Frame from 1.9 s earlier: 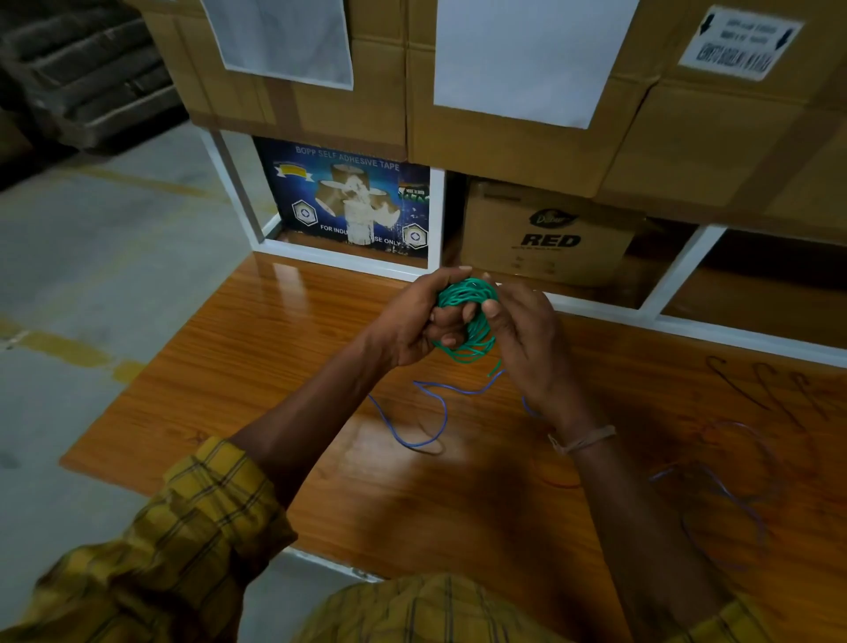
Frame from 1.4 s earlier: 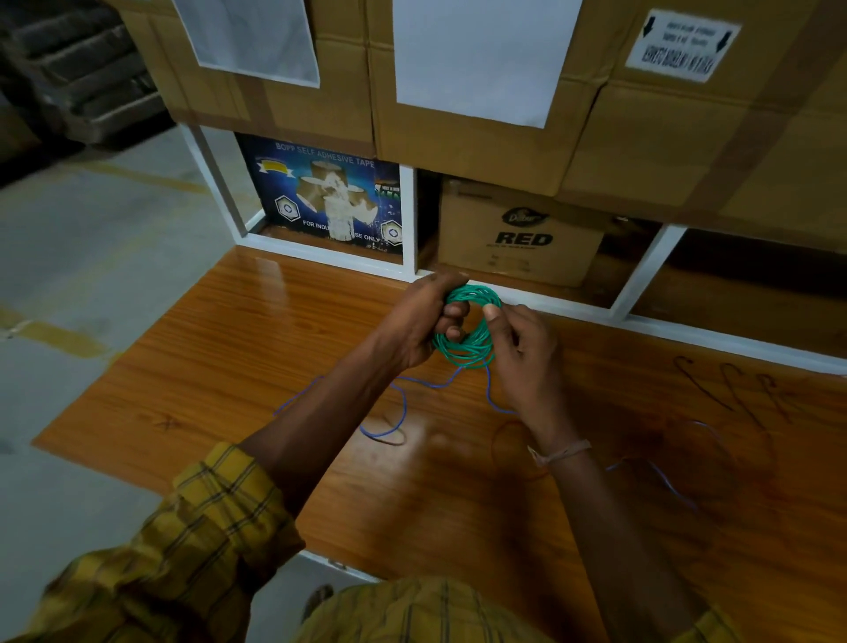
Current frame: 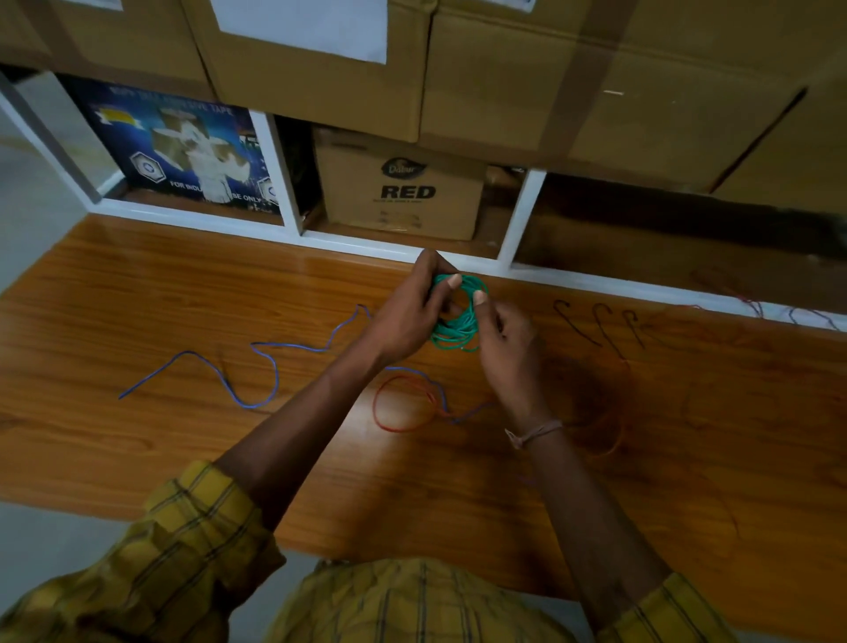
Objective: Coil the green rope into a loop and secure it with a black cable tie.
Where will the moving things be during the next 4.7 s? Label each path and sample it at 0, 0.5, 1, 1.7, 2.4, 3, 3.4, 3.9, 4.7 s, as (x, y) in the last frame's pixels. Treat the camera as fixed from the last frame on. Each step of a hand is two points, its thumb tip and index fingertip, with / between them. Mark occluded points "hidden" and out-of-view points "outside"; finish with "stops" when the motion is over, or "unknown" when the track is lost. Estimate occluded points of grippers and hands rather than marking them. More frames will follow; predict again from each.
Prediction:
green rope coil: (458, 313) (485, 321) (474, 318) (476, 315) (473, 312) (477, 307) (483, 309) (483, 312) (488, 292)
black cable tie: (572, 325) (569, 311) (546, 299) (490, 314) (497, 307) (508, 281) (522, 268) (507, 260) (503, 235)
left hand: (455, 277)/(451, 282) (483, 292)/(477, 296) (467, 290)/(463, 295) (472, 285)/(469, 290) (473, 285)/(465, 287) (473, 278)/(472, 281) (474, 278)/(477, 279) (478, 281)/(477, 283) (482, 246)/(483, 249)
right hand: (482, 294)/(475, 325) (573, 324)/(570, 333) (564, 306)/(558, 317) (505, 308)/(506, 306) (499, 305)/(504, 308) (505, 288)/(529, 265) (510, 286)/(541, 254) (507, 282)/(512, 263) (525, 250)/(522, 251)

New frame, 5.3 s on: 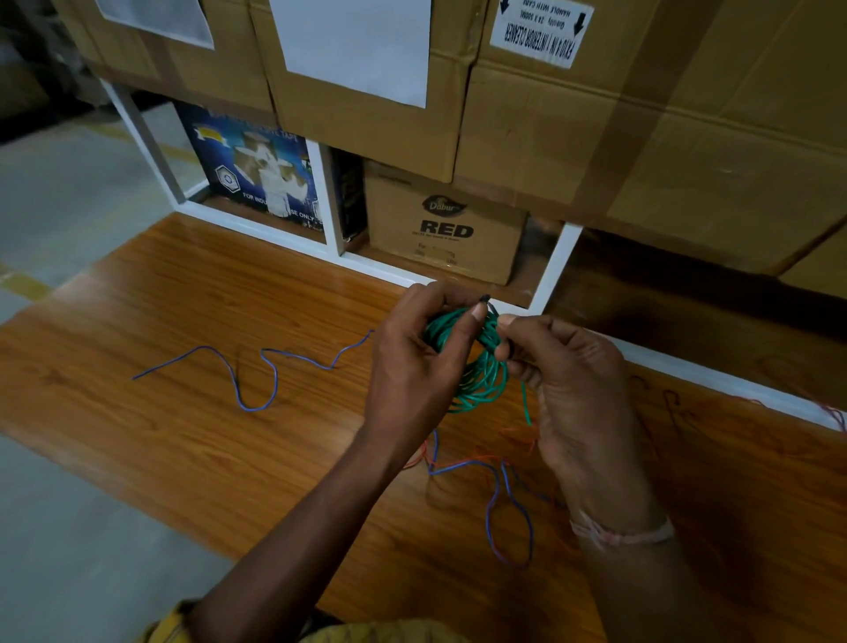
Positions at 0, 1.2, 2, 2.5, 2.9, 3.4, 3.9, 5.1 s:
green rope coil: (472, 357) (474, 363) (472, 367) (473, 367) (478, 366) (482, 375) (484, 383) (449, 405)
black cable tie: (488, 304) (493, 313) (490, 311) (489, 313) (495, 314) (498, 320) (500, 321) (489, 337)
left hand: (474, 312)/(478, 308) (478, 322)/(480, 315) (476, 323)/(477, 320) (474, 322)/(475, 319) (476, 327)/(478, 324) (474, 332)/(481, 321) (475, 341)/(488, 328) (468, 359)/(459, 370)

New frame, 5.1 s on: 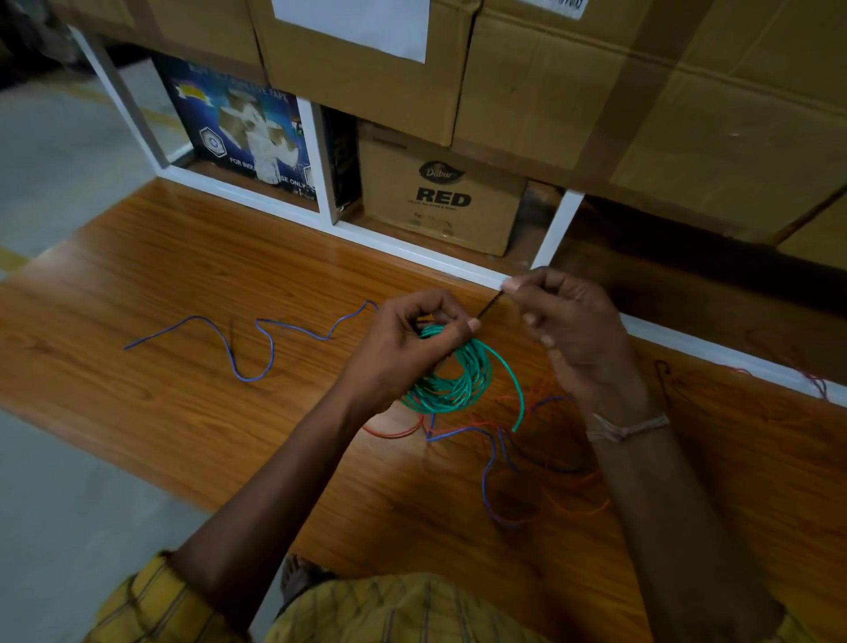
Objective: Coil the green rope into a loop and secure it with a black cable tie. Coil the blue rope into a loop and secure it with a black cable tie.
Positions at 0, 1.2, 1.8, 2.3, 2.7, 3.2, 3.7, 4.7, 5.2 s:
green rope coil: (450, 371) (431, 339) (444, 280) stops
blue rope: (336, 326) (336, 326) (336, 326) (343, 318) (283, 337) (254, 370) (217, 349) (284, 358) (288, 291)
black cable tie: (490, 305) (436, 281) (465, 263) stops
left hand: (470, 325)/(461, 336) (431, 305)/(429, 313) (403, 303)/(408, 287) (393, 341)/(401, 328) (261, 341)/(260, 339) (176, 317)/(167, 327) (218, 325)/(225, 332) (273, 320)/(271, 334) (270, 257)/(282, 267)
right hand: (509, 287)/(512, 295) (457, 304)/(451, 310) (455, 281)/(453, 280) (445, 323)/(441, 312) (323, 326)/(322, 308) (267, 338)/(267, 328) (235, 326)/(235, 313) (295, 330)/(296, 326) (314, 356)/(332, 370)

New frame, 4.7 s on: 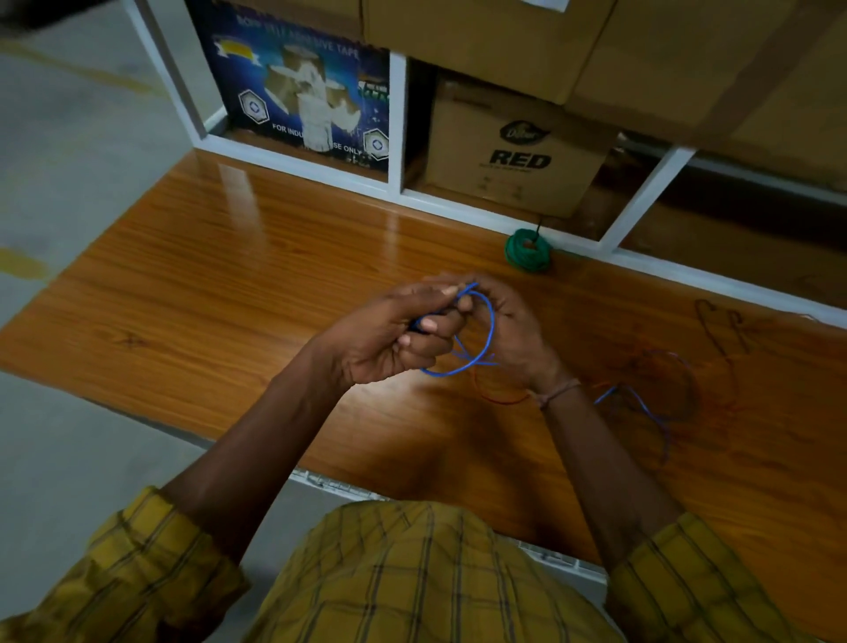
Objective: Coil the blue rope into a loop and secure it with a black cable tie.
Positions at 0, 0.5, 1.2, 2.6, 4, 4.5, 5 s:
blue rope: (463, 331) (455, 264) (505, 295) (495, 312) (493, 281) (498, 275) (523, 303)
left hand: (451, 295)/(461, 309) (457, 230)/(480, 239) (496, 293)/(516, 309) (493, 290)/(525, 302) (486, 248)/(528, 252) (507, 253)/(522, 243) (520, 294)/(547, 298)
right hand: (450, 304)/(443, 300) (469, 329)/(468, 342) (537, 265)/(537, 272) (538, 264)/(541, 277) (544, 275)/(539, 295) (510, 357)/(508, 361) (600, 248)/(590, 260)

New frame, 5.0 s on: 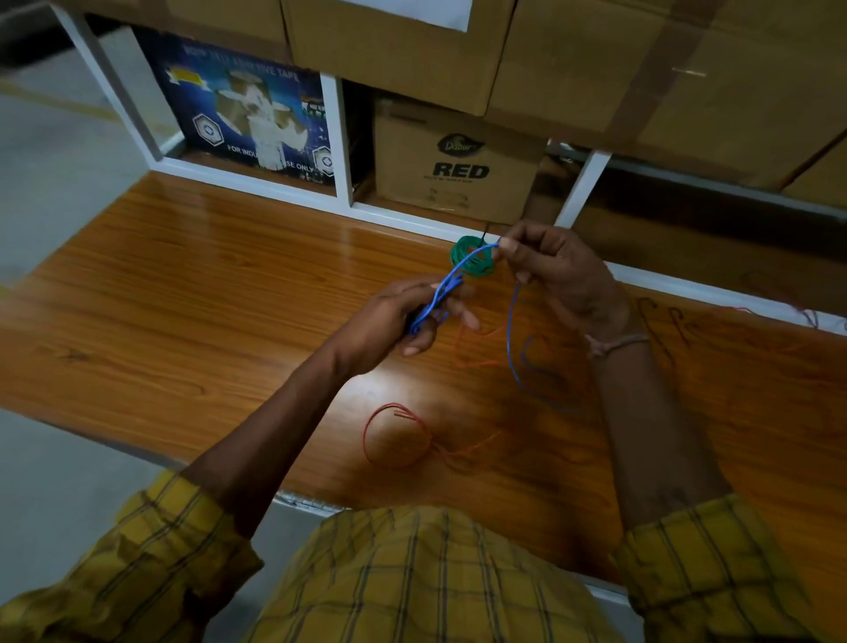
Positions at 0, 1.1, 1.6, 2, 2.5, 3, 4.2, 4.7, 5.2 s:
blue rope: (438, 300) (422, 273) (432, 288) (416, 245) (425, 244) (452, 281) (436, 268) (424, 259) (411, 257)
left hand: (432, 291)/(462, 295) (439, 265)/(431, 285) (419, 260)/(459, 268) (406, 210)/(445, 216) (447, 249)/(443, 263) (449, 264)/(472, 289) (430, 236)/(433, 271) (413, 211)/(423, 254) (397, 211)/(388, 224)
right hand: (500, 243)/(495, 256) (452, 334)/(466, 343) (474, 251)/(478, 261) (434, 329)/(425, 332) (445, 350)/(438, 338) (504, 244)/(488, 259) (482, 270)/(485, 291) (434, 274)/(445, 226) (425, 263)/(430, 234)

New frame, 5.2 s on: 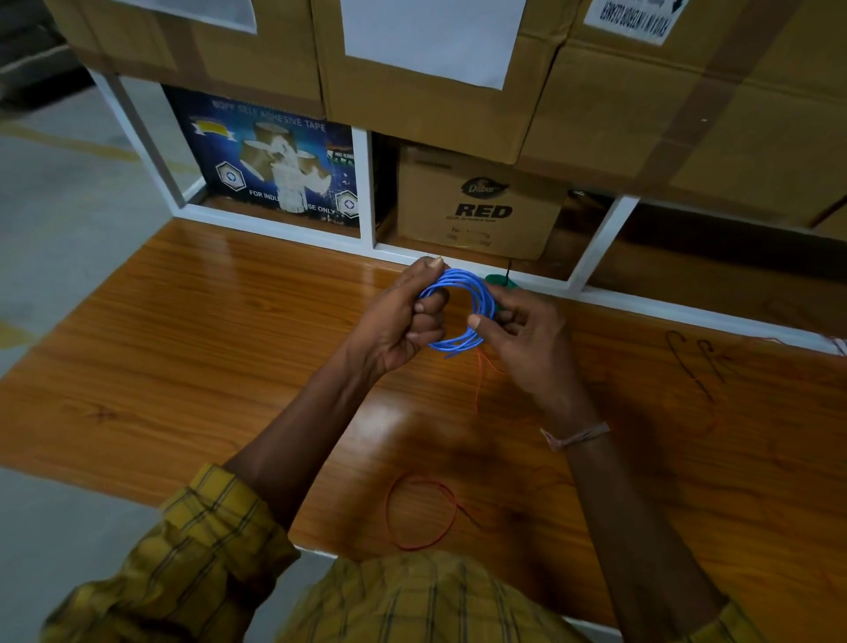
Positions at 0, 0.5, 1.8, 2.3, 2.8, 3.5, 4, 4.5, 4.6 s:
blue rope: (458, 312) (479, 332) (689, 366) (679, 362) (685, 364) (679, 369) (689, 371) (694, 365) (693, 361)
black cable tie: (711, 359) (711, 359) (711, 359) (711, 359) (714, 361) (671, 358) hidden hidden hidden
left hand: (442, 265)/(436, 281) (458, 292)/(463, 307) (678, 331)/(675, 341) (662, 331)/(665, 339) (665, 332)/(669, 341) (658, 331)/(663, 343) (674, 330)/(675, 341) (679, 327)/(682, 334) (677, 326)/(677, 331)
right hand: (472, 317)/(475, 287) (500, 329)/(500, 299) (736, 353)/(728, 343) unknown

